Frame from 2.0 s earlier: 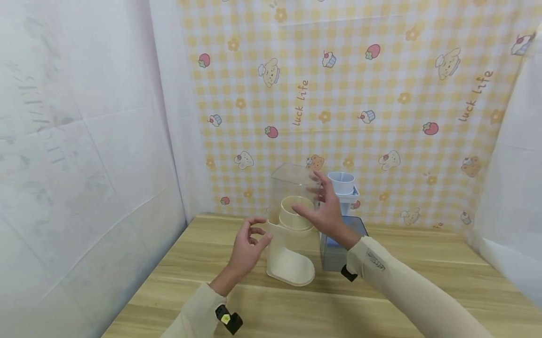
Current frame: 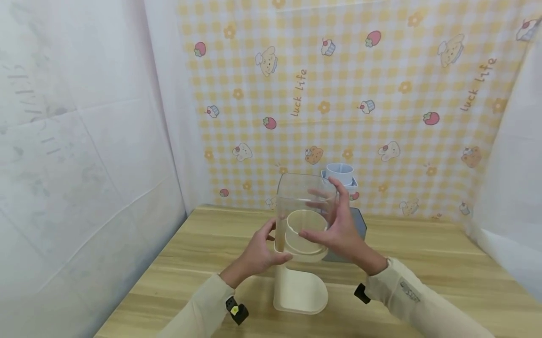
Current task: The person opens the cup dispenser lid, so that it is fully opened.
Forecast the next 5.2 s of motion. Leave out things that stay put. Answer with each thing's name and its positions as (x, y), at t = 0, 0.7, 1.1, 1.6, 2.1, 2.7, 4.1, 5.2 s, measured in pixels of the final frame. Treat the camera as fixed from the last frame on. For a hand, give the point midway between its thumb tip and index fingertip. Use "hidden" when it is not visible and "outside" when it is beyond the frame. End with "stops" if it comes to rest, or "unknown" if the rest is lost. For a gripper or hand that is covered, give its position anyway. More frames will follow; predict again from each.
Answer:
right hand: (312, 206) (316, 211) (317, 209) (312, 207) (317, 208) (319, 205) stops

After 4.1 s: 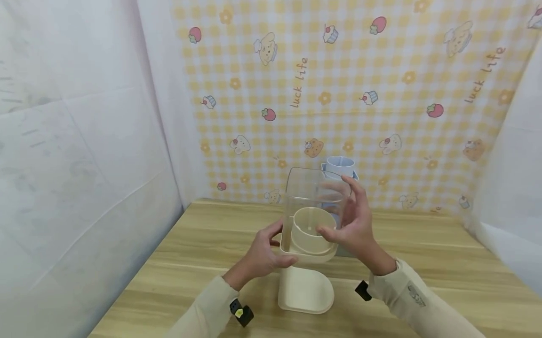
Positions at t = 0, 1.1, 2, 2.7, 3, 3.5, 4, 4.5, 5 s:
cream cup dispenser stand: (306, 261) (306, 262) (308, 261) (305, 261) (302, 259) (298, 256) (294, 253) (290, 248) (290, 246)
clear plastic dispenser lid: (316, 207) (317, 208) (330, 197) (360, 195) (371, 203) (376, 216) (373, 229) (365, 235) (355, 250)
left hand: (295, 238) (296, 238) (293, 235) (289, 233) (284, 231) (279, 231) (272, 228) (264, 222) (264, 222)
right hand: (327, 201) (324, 202) (341, 197) (379, 195) (391, 202) (397, 216) (395, 227) (385, 232) (374, 242)

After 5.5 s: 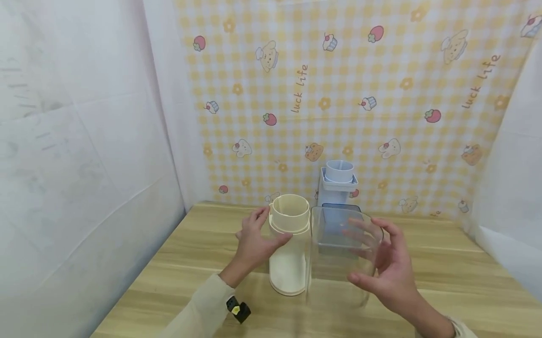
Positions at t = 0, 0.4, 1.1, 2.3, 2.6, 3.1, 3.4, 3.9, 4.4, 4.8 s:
cream cup dispenser stand: (289, 244) (289, 241) (286, 231) (285, 214) (285, 210) (285, 206) (286, 203) (286, 198) (286, 196) (287, 193)
clear plastic dispenser lid: (344, 256) (339, 263) (330, 269) (320, 271) (317, 267) (305, 262) (299, 258) (299, 254) (297, 254) (295, 251)
left hand: (277, 220) (280, 218) (278, 209) (276, 194) (276, 190) (276, 187) (277, 183) (277, 179) stops
right hand: (357, 247) (351, 251) (342, 256) (333, 256) (329, 252) (316, 245) (308, 240) (308, 238) (304, 238) (302, 236)

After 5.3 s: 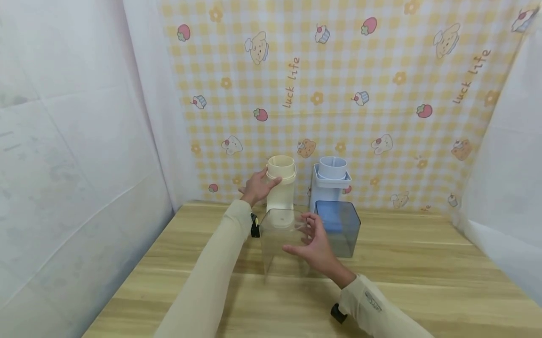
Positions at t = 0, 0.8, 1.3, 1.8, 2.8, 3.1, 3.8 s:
clear plastic dispenser lid: (284, 243) (282, 237) (281, 235) (281, 230) (279, 223) stops
left hand: (270, 172) (262, 169) (256, 167) (262, 181) (261, 201) (261, 204) (269, 206)
right hand: (290, 232) (288, 223) (287, 222) (288, 219) (289, 211) (290, 211) (293, 210)

